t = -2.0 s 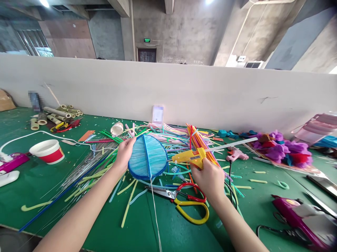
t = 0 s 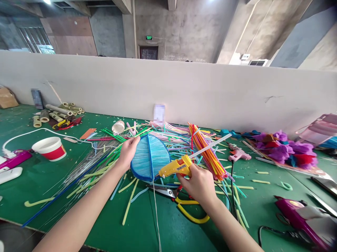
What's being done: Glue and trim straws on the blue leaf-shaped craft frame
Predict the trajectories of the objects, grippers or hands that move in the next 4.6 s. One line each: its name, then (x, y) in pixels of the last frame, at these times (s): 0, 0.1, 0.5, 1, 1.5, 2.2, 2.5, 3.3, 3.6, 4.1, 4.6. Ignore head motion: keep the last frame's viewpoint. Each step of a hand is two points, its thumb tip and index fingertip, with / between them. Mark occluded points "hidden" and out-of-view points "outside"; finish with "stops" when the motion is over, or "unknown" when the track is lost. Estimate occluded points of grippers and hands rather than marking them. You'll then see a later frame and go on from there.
blue leaf-shaped craft frame: (150, 157) (150, 158) (150, 157) (150, 157) (150, 157) (150, 158) (150, 157) (156, 152) (158, 151) (152, 152) (150, 154)
yellow hot glue gun: (177, 167) (177, 167) (178, 166) (179, 165) (181, 165) (184, 163) (185, 162) (203, 150) (200, 148) (185, 152) (178, 156)
left hand: (141, 137)/(141, 142) (141, 137)/(141, 143) (141, 137)/(141, 142) (141, 137)/(141, 143) (141, 137)/(141, 142) (141, 136)/(141, 143) (142, 137)/(141, 143) (147, 144)/(147, 144) (145, 144)/(147, 143) (145, 148)/(145, 144) (144, 147)/(144, 144)
right hand: (181, 171)/(186, 173) (181, 171)/(186, 174) (186, 171)/(187, 174) (188, 171)/(189, 176) (189, 171)/(189, 174) (193, 169)/(192, 171) (195, 168)/(193, 170) (194, 155)/(207, 153) (194, 154)/(207, 154) (186, 160)/(193, 153) (182, 165)/(185, 157)

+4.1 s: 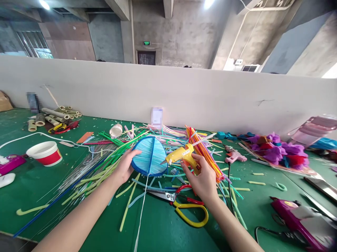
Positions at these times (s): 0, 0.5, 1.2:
yellow hot glue gun: (182, 155) (175, 159) (174, 160)
right hand: (183, 163)/(190, 156) (179, 168)/(182, 159) (180, 168)/(181, 159)

